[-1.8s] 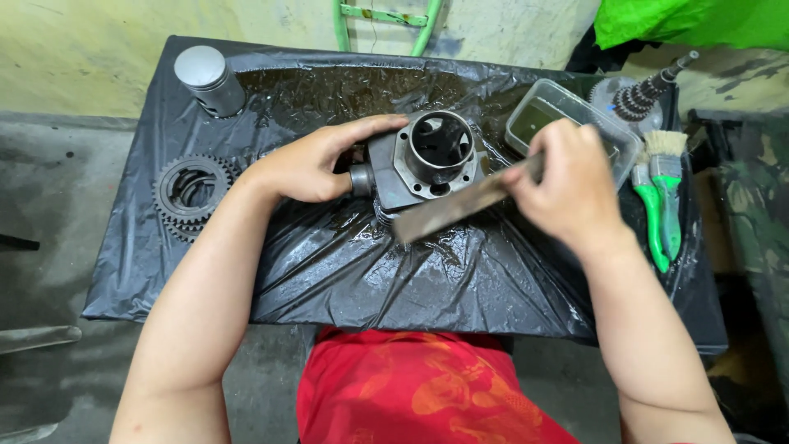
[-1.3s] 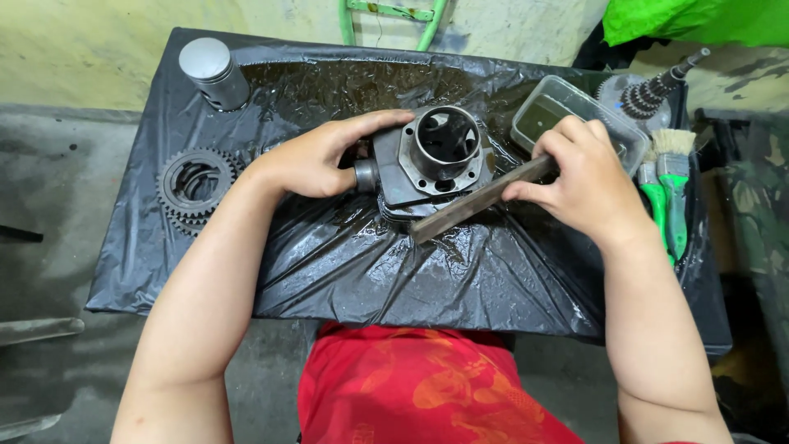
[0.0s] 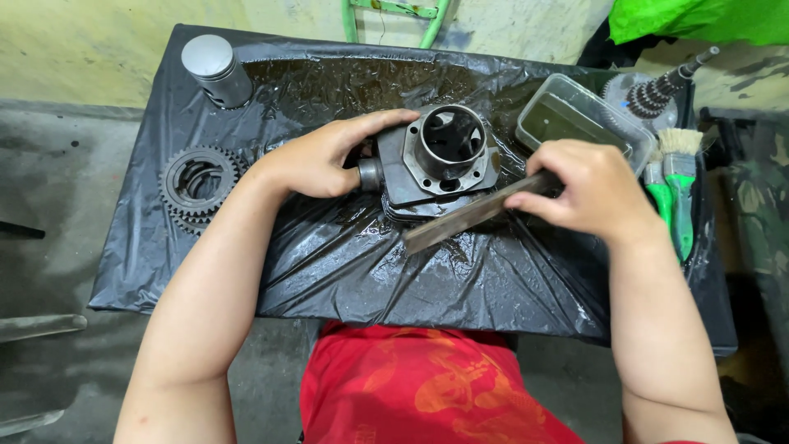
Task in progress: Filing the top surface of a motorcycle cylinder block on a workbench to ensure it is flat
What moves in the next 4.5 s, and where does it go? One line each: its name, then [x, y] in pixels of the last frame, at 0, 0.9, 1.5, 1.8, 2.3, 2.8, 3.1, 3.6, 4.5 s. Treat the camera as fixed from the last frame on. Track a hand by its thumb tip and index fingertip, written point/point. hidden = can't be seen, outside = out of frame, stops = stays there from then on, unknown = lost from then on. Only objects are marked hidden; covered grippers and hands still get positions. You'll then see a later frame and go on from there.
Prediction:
wooden-handled wire brush: [498, 205] [504, 192] [518, 183] [527, 176] [531, 173] [528, 168] [546, 155] [516, 180] [496, 187]
right hand: [506, 204]/[535, 179] [515, 188]/[555, 166] [530, 182]/[570, 149] [538, 181]/[573, 139] [542, 171]/[572, 130] [532, 162]/[548, 134] [553, 147]/[570, 123] [535, 166]/[555, 144] [510, 175]/[527, 151]

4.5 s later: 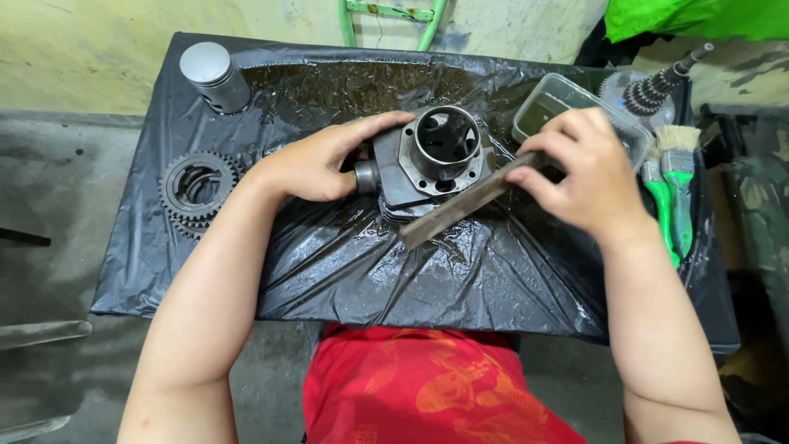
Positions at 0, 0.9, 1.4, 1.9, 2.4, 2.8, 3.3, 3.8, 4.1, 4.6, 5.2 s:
wooden-handled wire brush: [493, 187] [516, 179] [516, 179] [514, 191] [503, 191] [504, 182] [520, 171] [528, 165] [511, 174] [530, 162] [483, 194]
left hand: [342, 178]/[411, 118] [334, 170]/[405, 124] [404, 172]/[419, 115] stops
right hand: [506, 175]/[523, 151] [525, 168]/[560, 141] [521, 175]/[561, 146] [525, 198]/[560, 167] [509, 196]/[546, 167] [512, 175]/[537, 155] [532, 168]/[550, 138] [539, 163]/[566, 130] [535, 159]/[555, 139] [551, 142]/[567, 124] [499, 174]/[514, 159]

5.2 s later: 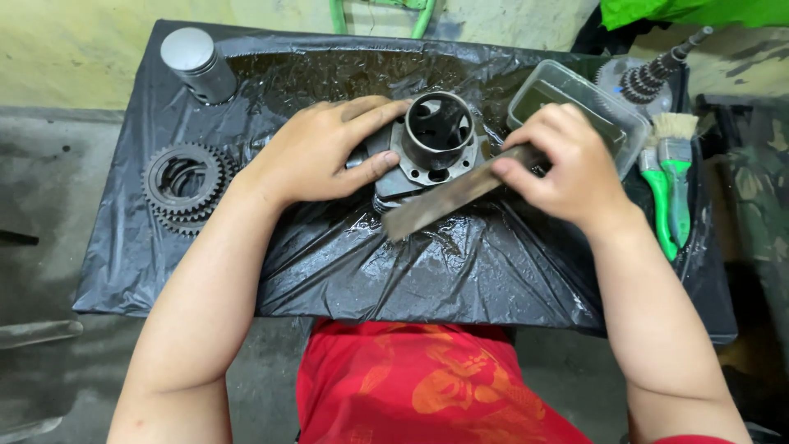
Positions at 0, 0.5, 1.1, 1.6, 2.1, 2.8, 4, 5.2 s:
wooden-handled wire brush: [477, 184] [484, 185] [513, 168] [502, 174] [485, 184] [517, 172] [500, 183] [488, 175]
right hand: [493, 163]/[509, 148] [495, 170]/[513, 151] [517, 153]/[540, 134] [517, 155]/[543, 132] [495, 164]/[520, 149] [530, 155]/[565, 147] [503, 162]/[535, 145] [502, 150]/[533, 143]

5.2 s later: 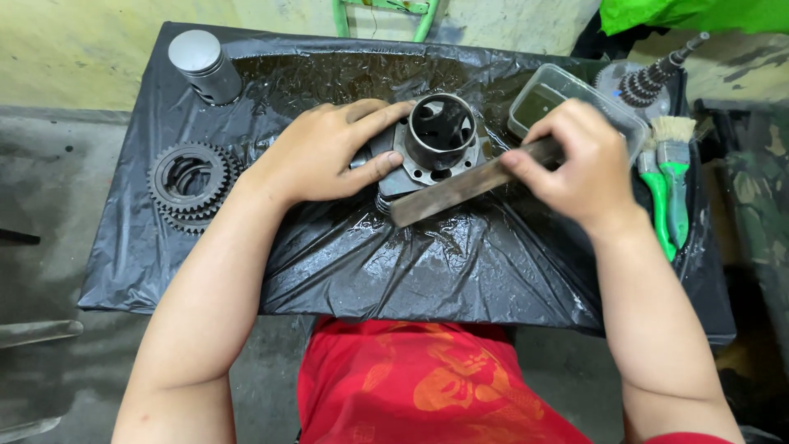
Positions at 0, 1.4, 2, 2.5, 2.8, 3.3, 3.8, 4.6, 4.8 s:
wooden-handled wire brush: [488, 176] [534, 161] [511, 172] [526, 164] [501, 177] [525, 166] [539, 152] [544, 149] [524, 164]
left hand: [399, 160]/[413, 105] [393, 225]/[412, 108] [393, 199]/[416, 112] [387, 153]/[414, 114] [395, 157]/[414, 117] stops
right hand: [502, 152]/[533, 146] [550, 132]/[583, 121] [519, 150]/[550, 133] [536, 134]/[567, 125] [511, 154]/[542, 137] [532, 142]/[564, 123] [544, 144]/[570, 116] [548, 142]/[574, 110] [532, 160]/[555, 125]

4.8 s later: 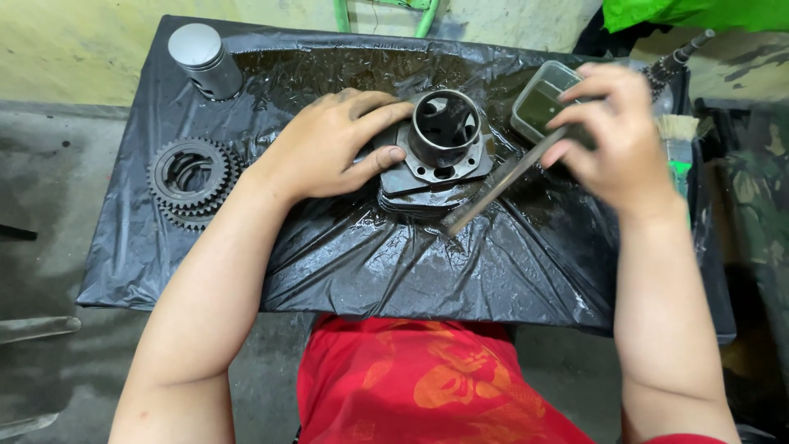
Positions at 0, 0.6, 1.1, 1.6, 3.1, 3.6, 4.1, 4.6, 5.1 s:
wooden-handled wire brush: [528, 162] [537, 153] [524, 153] [539, 135] [531, 140] [537, 142] [530, 156] [516, 164] [496, 175]
right hand: [536, 157]/[559, 122] [556, 158]/[574, 111] [529, 151]/[554, 116] [553, 117]/[555, 108] [523, 147]/[531, 124] [524, 152]/[543, 124] [526, 158]/[560, 131] [511, 171]/[549, 137] [490, 184]/[527, 153]

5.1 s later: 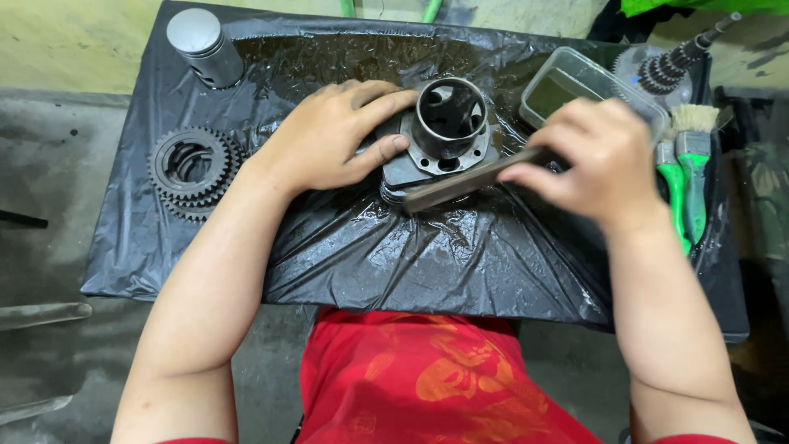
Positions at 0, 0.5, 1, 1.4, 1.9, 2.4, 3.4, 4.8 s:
wooden-handled wire brush: [503, 168] [496, 170] [501, 164] [494, 166] [501, 167] [517, 154] [527, 151] [511, 155]
right hand: [496, 177]/[536, 145] [491, 179]/[527, 145] [498, 167]/[532, 130] [494, 170]/[528, 131] [501, 174]/[536, 128] [516, 154]/[556, 113] [531, 154]/[574, 111] [509, 160]/[534, 125]

